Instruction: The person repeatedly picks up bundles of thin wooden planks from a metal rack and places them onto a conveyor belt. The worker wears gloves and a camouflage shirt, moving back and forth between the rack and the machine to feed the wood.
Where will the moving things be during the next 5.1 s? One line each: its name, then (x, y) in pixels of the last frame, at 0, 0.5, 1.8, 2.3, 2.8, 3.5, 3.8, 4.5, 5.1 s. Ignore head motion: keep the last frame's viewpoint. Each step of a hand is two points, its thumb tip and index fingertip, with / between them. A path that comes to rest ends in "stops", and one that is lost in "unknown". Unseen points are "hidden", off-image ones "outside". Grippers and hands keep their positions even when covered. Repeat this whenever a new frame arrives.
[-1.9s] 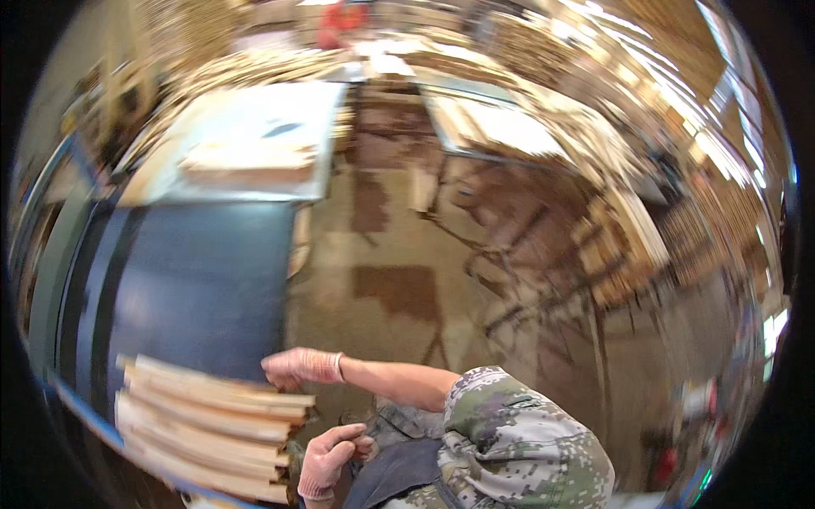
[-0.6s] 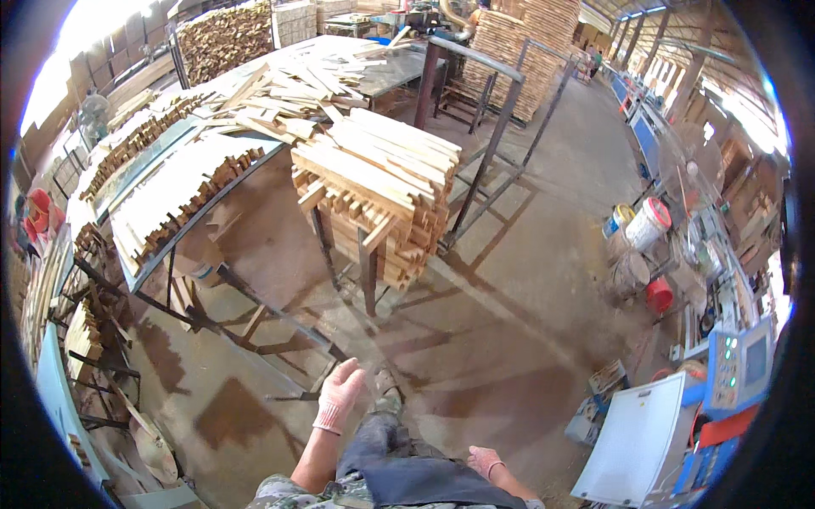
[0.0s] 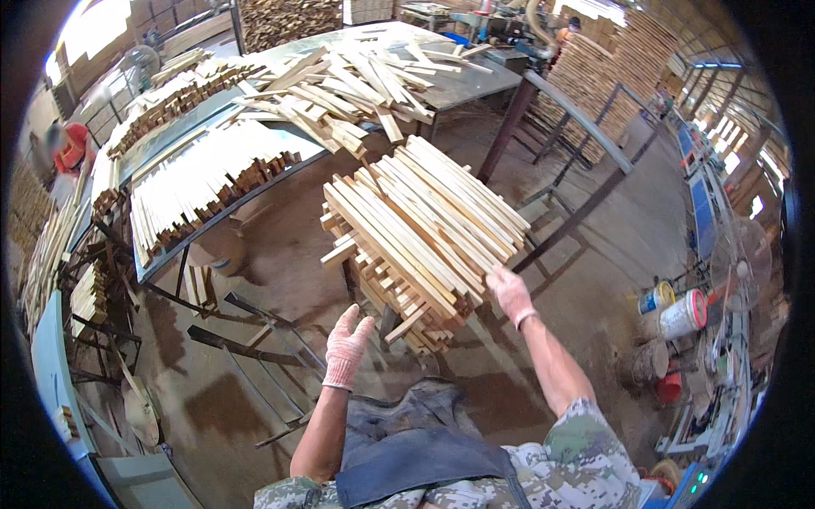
bundle of pale and reddish wooden planks: (427, 223) (420, 223) (421, 234) (421, 233) (419, 235) (425, 230) (380, 240) (201, 464) (143, 496)
thin brown wood strip: hidden hidden (371, 262) hidden hidden (334, 293) hidden hidden hidden
left hand: (370, 320)/(356, 307) (375, 221)/(355, 214) (328, 261)/(343, 268) (324, 324)/(298, 317) (387, 269)/(358, 275) (407, 258)/(389, 264) (372, 300)/(348, 302) outside unknown
right hand: (490, 276)/(489, 274) (447, 202)/(447, 185) (378, 215)/(377, 199) (440, 171)/(442, 156) (456, 192)/(470, 204) (459, 187)/(467, 192) (418, 181)/(429, 182) (174, 406)/(186, 387) (106, 451)/(113, 442)

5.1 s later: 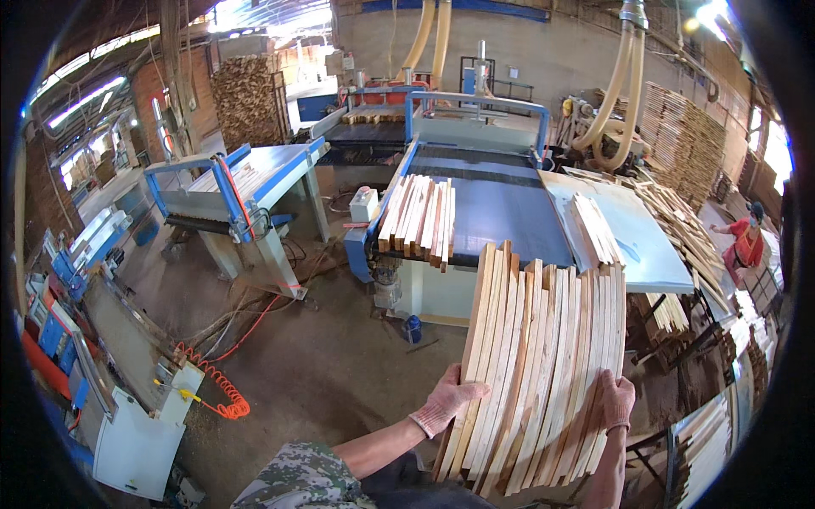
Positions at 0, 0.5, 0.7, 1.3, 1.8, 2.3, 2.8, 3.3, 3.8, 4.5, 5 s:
bundle of pale and reddish wooden planks: (541, 366) (536, 300) (532, 290) (501, 279) (480, 264) (472, 269) stops
small bundle of wooden planks: (595, 230) (595, 230) (595, 230) (595, 230) (595, 230) (578, 237) (555, 233) (558, 231) (551, 225) stops
narrow stack of yellowish wooden planks: hidden hidden hidden hidden hidden hidden hidden (569, 233) (585, 239) stops
left hand: (486, 388)/(476, 371) (490, 266)/(481, 268) (495, 238)/(488, 239) (481, 225)/(468, 236) (456, 217)/(443, 209) (439, 240)/(426, 223) (438, 236)/(427, 222) (438, 234)/(427, 221) (414, 225)/(403, 210) (358, 215)/(340, 205) (348, 365)/(344, 363)
right hand: (608, 372)/(609, 391) (584, 269)/(589, 288) (578, 254)/(586, 276) (546, 232)/(559, 246) (546, 222)/(554, 224) (582, 226)/(592, 237) (557, 227)/(564, 233) (566, 225)/(568, 225) (585, 228)/(589, 227) (556, 233)/(563, 232) (547, 239)/(555, 237)

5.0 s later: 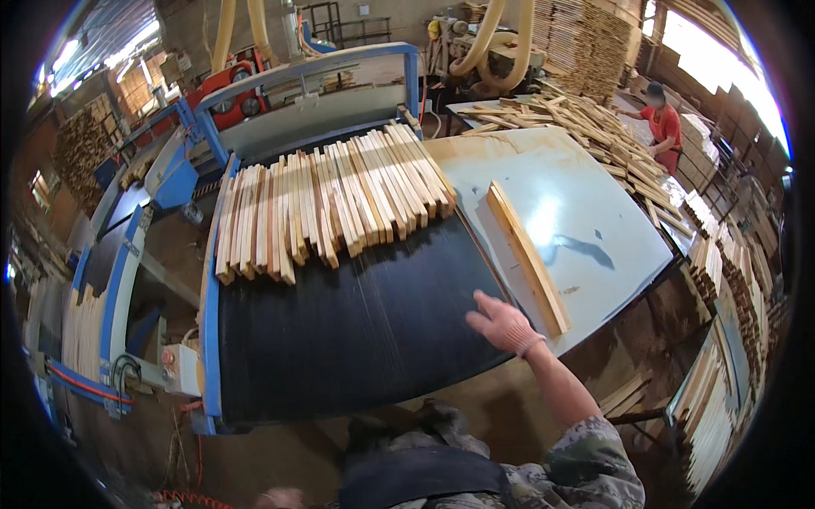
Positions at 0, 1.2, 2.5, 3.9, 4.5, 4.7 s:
left hand: (295, 493)/(291, 489) outside/(385, 508) outside unknown
right hand: (470, 318)/(481, 294) outside unknown

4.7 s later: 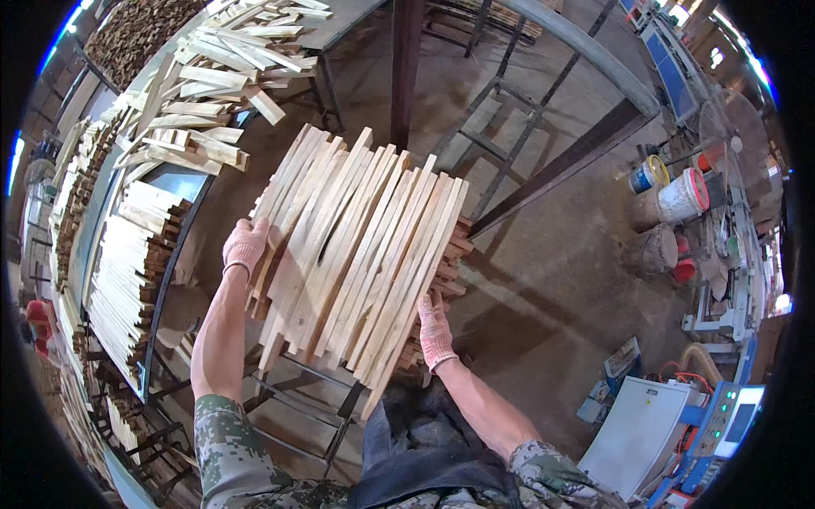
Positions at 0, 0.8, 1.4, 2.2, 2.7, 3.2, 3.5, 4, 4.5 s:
bundle of pale wooden planks with dark streaks: (354, 255) (393, 294) (385, 289) (383, 287) (383, 290) (387, 295) (391, 291) (389, 295) (388, 288)
left hand: (265, 221)/(252, 231) (329, 311)/(309, 324) (332, 309)/(297, 324) (333, 304)/(297, 319) stops
right hand: (422, 296)/(438, 292) (478, 267)/(459, 271) (471, 265)/(464, 253) (473, 243)/(466, 242) (473, 243)/(467, 245) (475, 246)/(465, 250) (476, 246)/(466, 248) (471, 246)/(457, 253) (479, 239)/(468, 239)

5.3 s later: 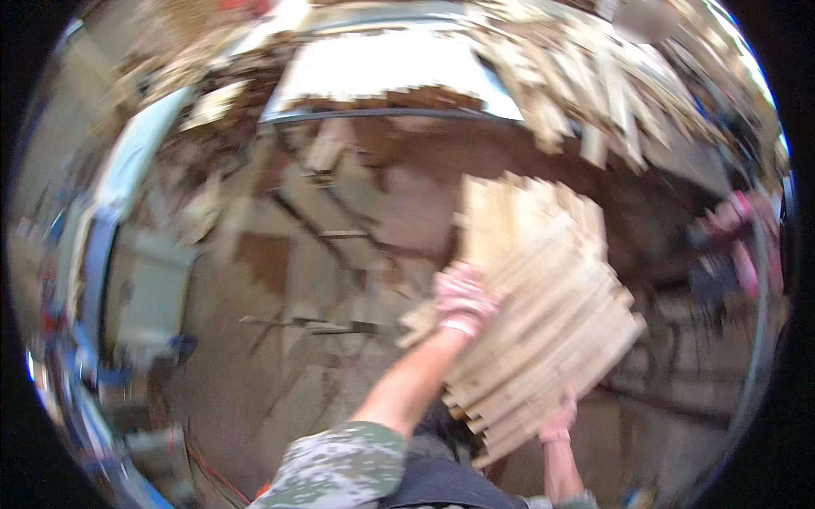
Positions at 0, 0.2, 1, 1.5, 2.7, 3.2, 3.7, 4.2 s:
bundle of pale wooden planks with dark streaks: (535, 337) (529, 332) (531, 329) (522, 333) (195, 389) (87, 385) (74, 353) (77, 324)
left hand: (509, 290)/(477, 280) (497, 290)/(466, 263) (487, 273)/(477, 248) (490, 290)/(484, 284) (185, 427)/(167, 383) (119, 429)/(104, 408) (101, 401)/(93, 393) (91, 367)/(90, 363)
right hand: (571, 386)/(556, 376) (562, 388)/(555, 381) (563, 392)/(553, 383) (560, 398)/(552, 386) (476, 378)/(463, 325) (186, 335)/(190, 310) (119, 299)/(127, 292) (105, 279)/(113, 283)

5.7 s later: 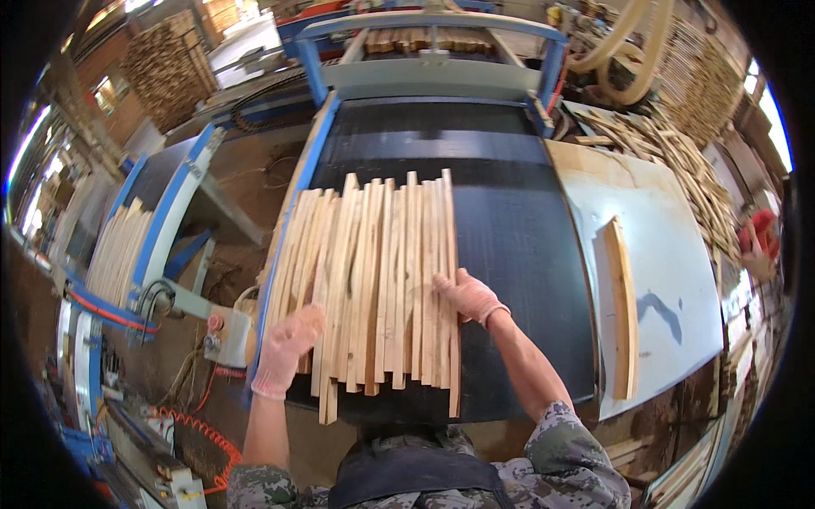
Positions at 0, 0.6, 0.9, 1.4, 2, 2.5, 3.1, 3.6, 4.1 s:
bundle of pale wooden planks with dark streaks: (376, 286) (383, 345) (383, 345) hidden hidden hidden hidden hidden hidden
left hand: (317, 333)/(317, 309) (355, 480)/(384, 470) (366, 477)/(371, 477) outside outside outside outside unknown
right hand: (436, 279)/(455, 278) (480, 422)/(475, 404) outside outside outside outside unknown

